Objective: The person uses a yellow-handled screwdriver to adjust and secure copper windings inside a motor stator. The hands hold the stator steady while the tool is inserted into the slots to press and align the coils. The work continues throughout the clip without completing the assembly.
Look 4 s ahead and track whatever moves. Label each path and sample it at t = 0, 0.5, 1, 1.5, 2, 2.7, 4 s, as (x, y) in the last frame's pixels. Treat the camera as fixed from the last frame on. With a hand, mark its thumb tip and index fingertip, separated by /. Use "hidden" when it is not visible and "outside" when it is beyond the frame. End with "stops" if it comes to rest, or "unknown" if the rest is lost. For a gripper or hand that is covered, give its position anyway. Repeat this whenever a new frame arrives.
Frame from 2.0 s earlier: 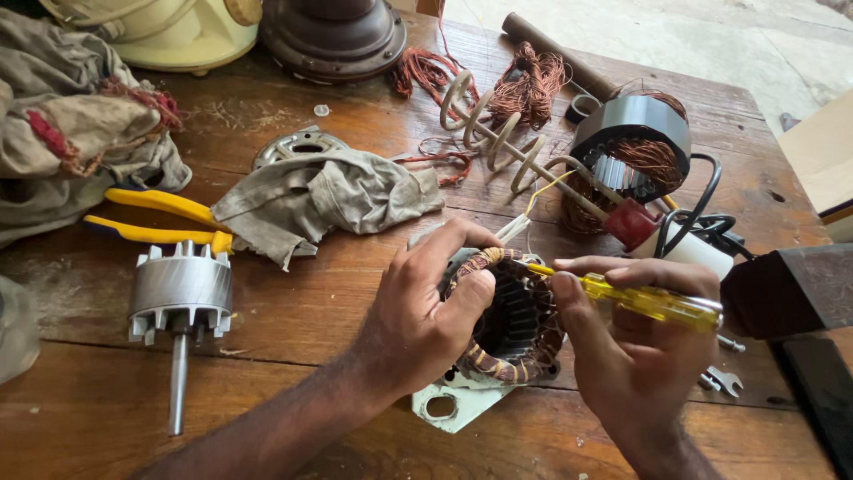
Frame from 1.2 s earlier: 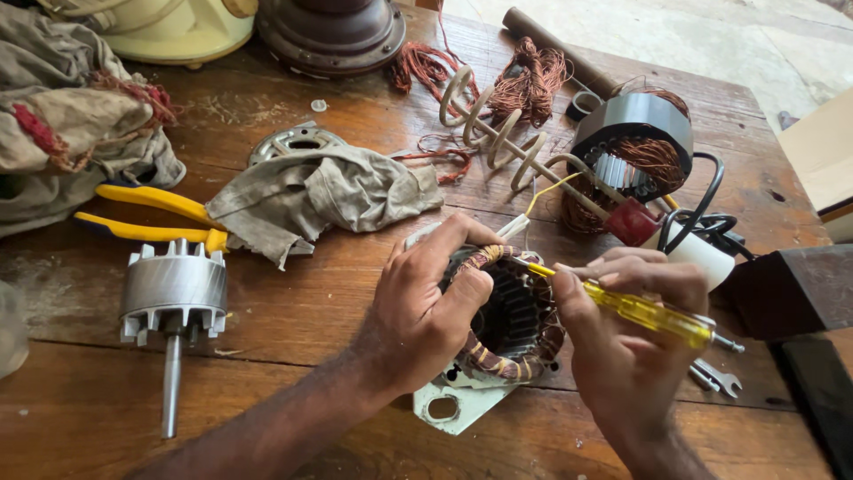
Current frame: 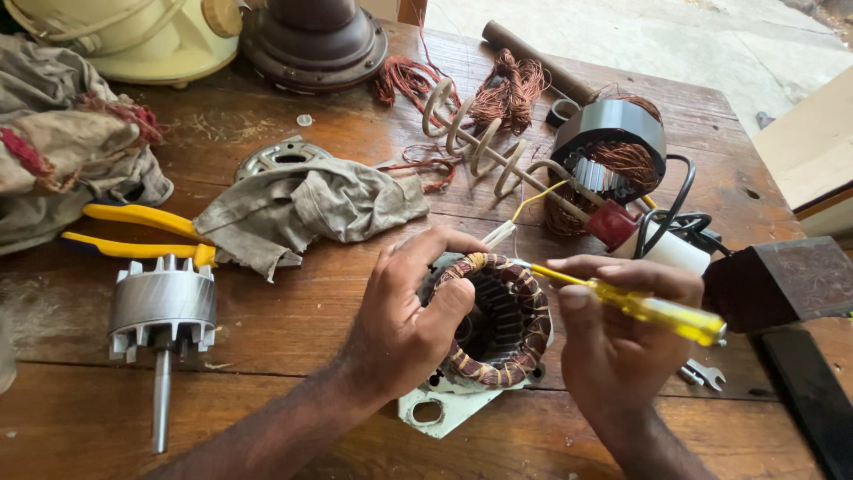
yellow-handled screwdriver: (621, 299) (581, 339) (603, 326) (672, 288) (663, 321) (665, 425) (612, 367)
copper-wound stator in white mounting housing: (485, 327) (478, 328) (482, 326) (469, 330) (465, 316) (461, 309) (452, 313)
left hand: (464, 284)/(479, 263) (452, 276)/(476, 263) (445, 259)/(464, 266) (456, 266)/(450, 259) (478, 275)/(487, 258) (464, 246)/(478, 241) (466, 262)/(474, 245)
right hand: (577, 285)/(620, 268) (531, 310)/(578, 298) (551, 306)/(598, 288) (644, 256)/(696, 248) (597, 290)/(663, 273) (585, 370)/(641, 366) (529, 349)/(577, 329)

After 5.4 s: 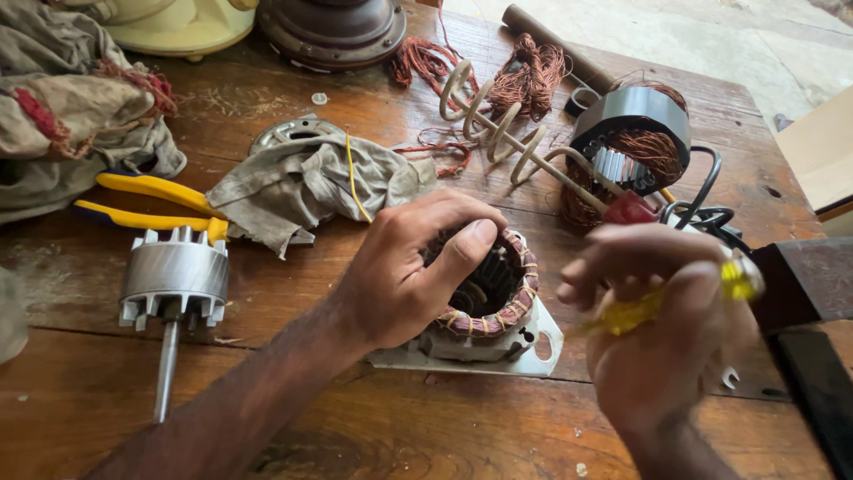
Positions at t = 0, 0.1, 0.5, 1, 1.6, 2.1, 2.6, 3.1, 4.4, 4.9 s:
yellow-handled screwdriver: (642, 309) (629, 327) (627, 351) (664, 342) (644, 347) (632, 366) (608, 386) (567, 297) (643, 247) (648, 275)
right hand: (710, 261)/(630, 243) (693, 292)/(708, 258) (711, 357)/(659, 298) (770, 362)/(741, 310) (650, 349)/(710, 303) (629, 372)/(681, 340) (560, 383)/(629, 386) (522, 278)/(547, 268) (663, 169)/(672, 158) (708, 210)/(700, 209)

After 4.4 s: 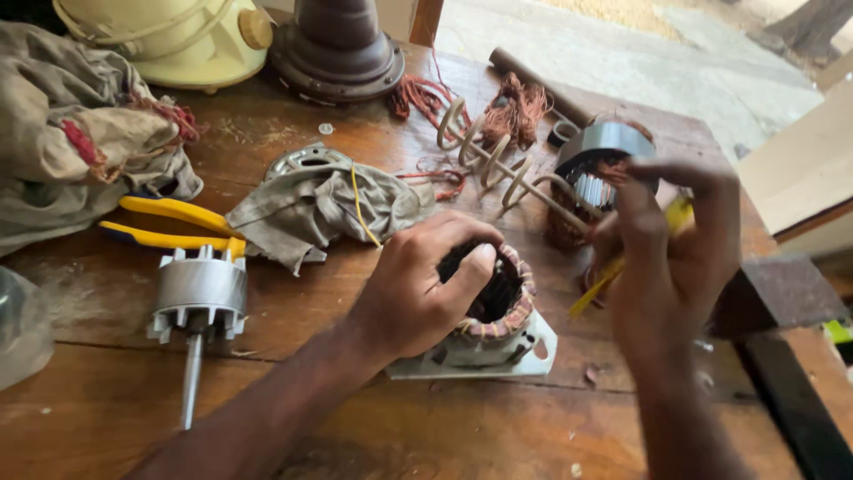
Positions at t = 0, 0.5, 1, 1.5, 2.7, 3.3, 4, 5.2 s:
yellow-handled screwdriver: (624, 259) (628, 284) (640, 258) (651, 296) (606, 352) (608, 284) (603, 271) (663, 258)
copper-wound stator in white mounting housing: (480, 301) (488, 299) (510, 294) (503, 296) (488, 290) (486, 296) (487, 300) (523, 313)
left hand: (488, 253)/(496, 242) (494, 255)/(497, 240) (505, 275)/(498, 269) (547, 344)/(542, 295) (547, 356)/(541, 300) (534, 391)/(529, 321) (540, 392)/(540, 325) (561, 376)/(581, 296)
right hand: (636, 194)/(643, 185) (675, 227)/(668, 227) (683, 208)/(695, 191) (709, 250)/(725, 236) (560, 322)/(584, 285) (573, 269)/(593, 225) (568, 248)/(570, 217) (627, 229)/(653, 209)

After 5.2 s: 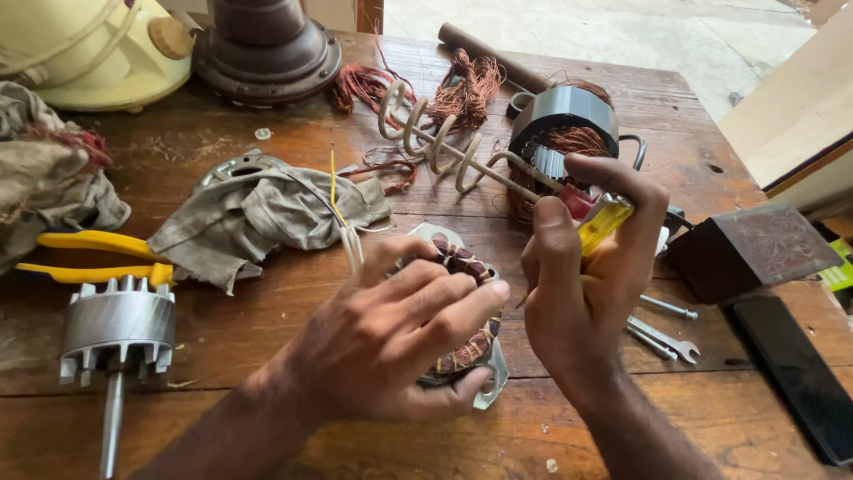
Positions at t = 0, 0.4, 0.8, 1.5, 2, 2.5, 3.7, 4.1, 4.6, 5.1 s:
yellow-handled screwdriver: (590, 233) (575, 272) (606, 265) (581, 258) (546, 271) (572, 265) (607, 275) (575, 325) (519, 365) (474, 402)
copper-wound stator in white mounting housing: (444, 313) (441, 319) (436, 320) (441, 317) (437, 314) (439, 309) (437, 300) (431, 299) (427, 298) (434, 301)
left hand: (495, 376)/(499, 288) (480, 367)/(487, 260) (478, 365)/(487, 277) (468, 353)/(458, 219) (472, 350)/(455, 214) (442, 332)/(449, 209) (437, 344)/(449, 269) (453, 378)/(442, 270) (453, 375)/(434, 275) (457, 374)/(435, 274)
right hand: (548, 205)/(574, 178) (546, 241)/(580, 200) (610, 231)/(645, 207) (550, 226)/(624, 215) (512, 244)/(574, 244) (557, 228)/(615, 223) (598, 229)/(644, 227) (555, 286)/(611, 288) (495, 360)/(570, 350) (481, 393)/(488, 424)

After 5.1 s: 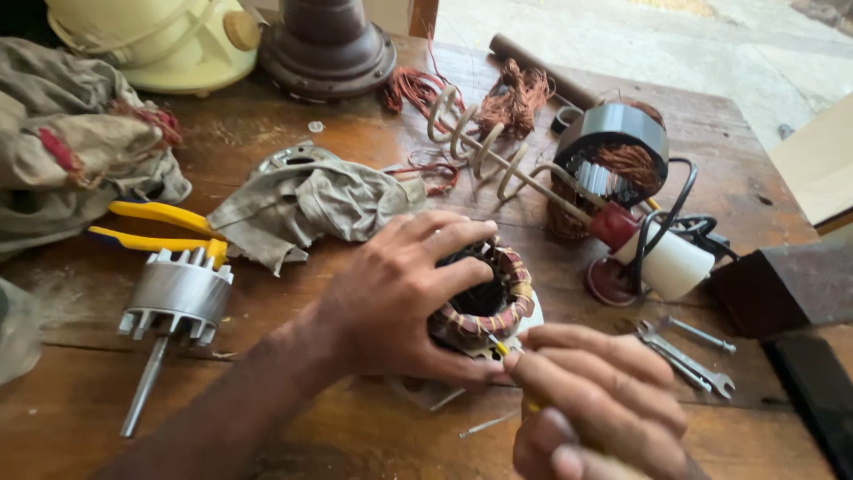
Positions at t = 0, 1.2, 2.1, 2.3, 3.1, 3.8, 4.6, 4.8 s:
yellow-handled screwdriver: (530, 397) (586, 292) (571, 253) (610, 252) (627, 353) (615, 352) (625, 302) (590, 269)
right hand: (534, 391)/(548, 419) (557, 262)/(621, 229) (553, 252)/(571, 183) (590, 243)/(613, 195) (638, 311)/(689, 331) (636, 305)/(676, 332) (613, 255)/(657, 259) (573, 238)/(601, 229)

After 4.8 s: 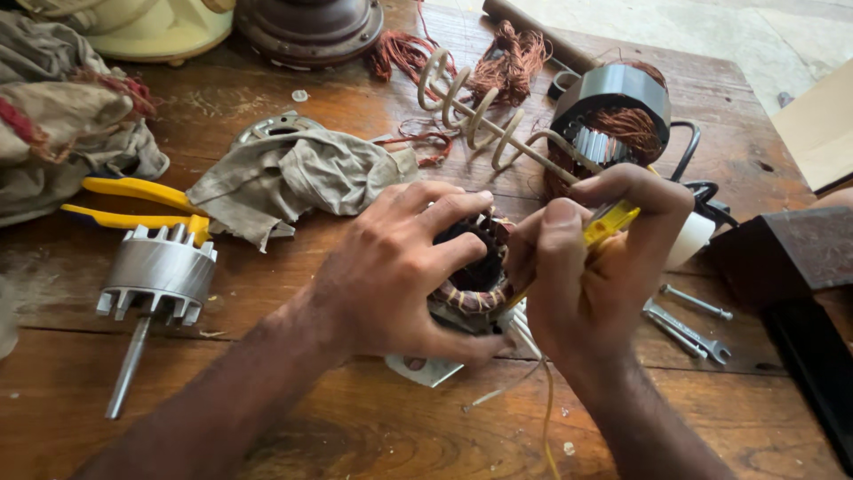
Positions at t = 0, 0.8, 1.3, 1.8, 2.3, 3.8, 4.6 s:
yellow-handled screwdriver: (589, 235) (642, 260) (604, 229) (554, 189) (487, 135) (569, 213) (584, 204)
copper-wound stator in white mounting housing: (467, 275) (466, 265) (464, 262) (469, 264) (445, 280) (466, 250) (467, 249)
left hand: (495, 349)/(478, 251) (475, 344)/(486, 225) (479, 323)/(469, 227) (479, 334)/(463, 235) (431, 216)/(443, 166) (434, 198)/(446, 178) (440, 199)/(442, 178)
right hand: (571, 203)/(601, 191) (640, 217)/(692, 220) (540, 270)/(570, 260) outside (427, 193)/(457, 97) (533, 189)/(584, 193) (572, 167)/(600, 185)

